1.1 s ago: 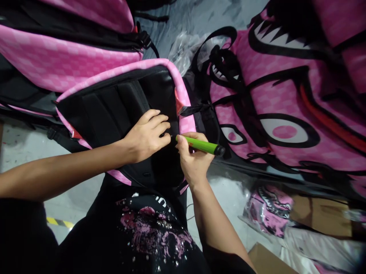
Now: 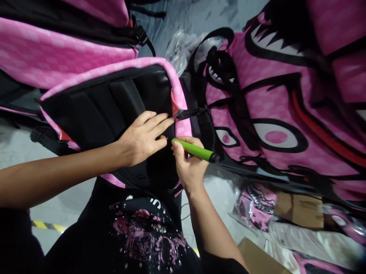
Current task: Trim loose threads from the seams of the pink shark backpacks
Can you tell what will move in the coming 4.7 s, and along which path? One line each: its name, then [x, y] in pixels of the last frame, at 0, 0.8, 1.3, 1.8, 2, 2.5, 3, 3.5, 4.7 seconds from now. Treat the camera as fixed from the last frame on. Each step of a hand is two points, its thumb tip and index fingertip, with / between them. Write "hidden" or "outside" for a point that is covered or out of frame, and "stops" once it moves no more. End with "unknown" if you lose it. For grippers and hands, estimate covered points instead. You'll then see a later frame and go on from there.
green thread-trimming pen: [194, 150] [192, 159] [203, 171] [178, 176] [173, 163] [172, 156] [170, 147] [162, 138] [163, 140]
pink shark backpack: [119, 124] [124, 118] [121, 137] [140, 176] [140, 165] [141, 157] [140, 151] [141, 148] [138, 146]
left hand: [160, 140]/[161, 140] [163, 141]/[162, 141] [146, 138]/[146, 128] [150, 130]/[154, 130] [144, 120]/[175, 88] [147, 131]/[185, 92] [152, 119]/[180, 93] [149, 116]/[174, 92] [150, 119]/[175, 95]
right hand: [175, 141]/[176, 141] [176, 147]/[177, 145] [180, 156]/[186, 145] [165, 160]/[160, 147] [157, 147]/[151, 137] [157, 149]/[165, 133] [159, 141]/[158, 132] [152, 139]/[151, 132] [153, 138]/[150, 131]

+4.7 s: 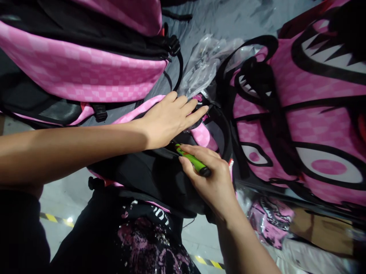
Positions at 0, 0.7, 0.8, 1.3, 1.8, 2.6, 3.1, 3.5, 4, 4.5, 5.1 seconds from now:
green thread-trimming pen: [193, 160] [188, 158] [190, 158] [191, 159] [184, 160] [171, 152] [165, 151] [158, 146] [161, 149] [156, 146] [159, 149]
pink shark backpack: [160, 161] [158, 159] [159, 158] [161, 160] [164, 164] [172, 173] [171, 172] [167, 170] [166, 171] stops
left hand: [175, 133]/[207, 109] [176, 132]/[209, 106] [175, 131]/[208, 107] [176, 128]/[203, 106] [174, 127]/[202, 106] [141, 125]/[182, 97] [137, 121]/[182, 100] [140, 123]/[183, 98] [140, 121]/[184, 98] [140, 119]/[181, 99] [140, 120]/[180, 100]
right hand: [180, 157]/[177, 149] [178, 154]/[175, 146] [178, 153]/[174, 147] [179, 153]/[176, 147] [175, 152]/[172, 146] [164, 152]/[160, 142] [154, 145]/[150, 137] [149, 145]/[146, 136] [153, 146]/[150, 137] stops

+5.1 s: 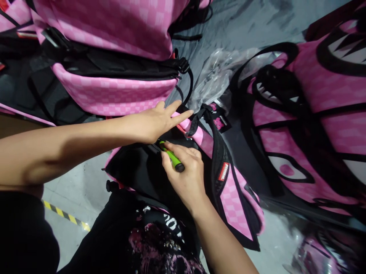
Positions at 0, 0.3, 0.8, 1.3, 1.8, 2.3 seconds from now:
green thread-trimming pen: [172, 157] [169, 155] [168, 153] [312, 146] [240, 119] [200, 149]
pink shark backpack: [177, 180] [177, 180] [177, 178] [174, 173] [175, 173] [173, 181]
right hand: [163, 152]/[162, 144] [163, 153]/[160, 145] [160, 152]/[157, 143] [283, 123]/[263, 110] [227, 120]/[230, 123] [194, 144]/[186, 138]

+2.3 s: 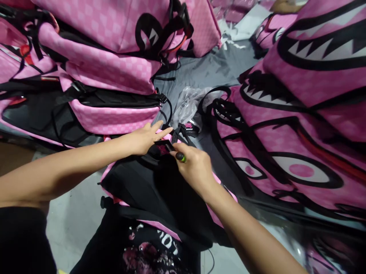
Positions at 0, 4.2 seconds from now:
green thread-trimming pen: [181, 157] outside
left hand: [145, 141]/[170, 129] [294, 92]/[310, 68]
right hand: [176, 153]/[171, 150] outside

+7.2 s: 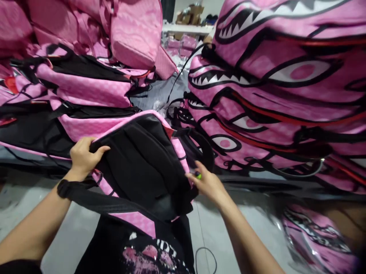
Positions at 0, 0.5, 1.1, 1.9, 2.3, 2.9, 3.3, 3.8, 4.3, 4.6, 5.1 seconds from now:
green thread-trimming pen: [198, 176] [184, 175] [193, 177] [194, 164] [192, 162] [193, 159] [192, 158] [197, 165] [201, 177] [182, 177] [183, 174]
pink shark backpack: [143, 171] [144, 171] [145, 166] [141, 158] [141, 154] [141, 152] [141, 151] [152, 167] [169, 185] [172, 187] [170, 183]
left hand: [111, 147]/[101, 144] [164, 161]/[163, 150] [156, 153]/[151, 146] [168, 161]/[167, 161] [167, 160]/[166, 162] [166, 159]/[166, 162] [168, 160]/[166, 161] [163, 160]/[160, 154] [172, 170]/[162, 168] [161, 161]/[171, 139] [160, 168]/[181, 141]
right hand: [188, 172]/[195, 162] [178, 173]/[184, 174] [184, 170]/[185, 171] [180, 157]/[181, 161] [178, 157]/[179, 160] [179, 154]/[180, 159] [179, 154]/[180, 159] [181, 158]/[183, 161] [177, 167]/[177, 156] [171, 174]/[168, 166] [175, 171]/[173, 161]

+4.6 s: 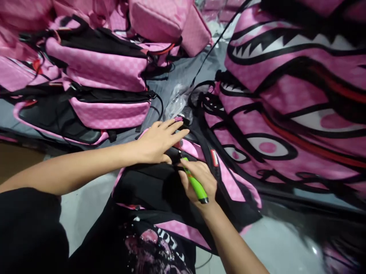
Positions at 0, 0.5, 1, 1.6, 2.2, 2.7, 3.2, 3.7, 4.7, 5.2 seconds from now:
green thread-trimming pen: [194, 181] [197, 176] [190, 168] [186, 167] [184, 168] [187, 168] [185, 167] [181, 171] [166, 166] [165, 164]
pink shark backpack: [180, 190] [179, 185] [177, 179] [174, 172] [172, 171] [173, 172] [172, 172] [177, 180] [179, 181] [176, 177]
left hand: [171, 156]/[188, 131] [169, 163]/[201, 135] [173, 152]/[192, 132] [180, 159]/[187, 128] [171, 151]/[187, 130] [170, 151]/[187, 130] [172, 150]/[188, 131] [157, 159]/[180, 130] [149, 148]/[174, 131] [150, 146]/[174, 131]
right hand: [181, 173]/[178, 165] [187, 171]/[186, 159] [182, 170]/[178, 164] [176, 166]/[176, 161] [175, 164]/[174, 161] [177, 164]/[177, 161] [176, 163]/[177, 162] [171, 165]/[172, 166] [157, 164]/[157, 160] [157, 163]/[157, 160]

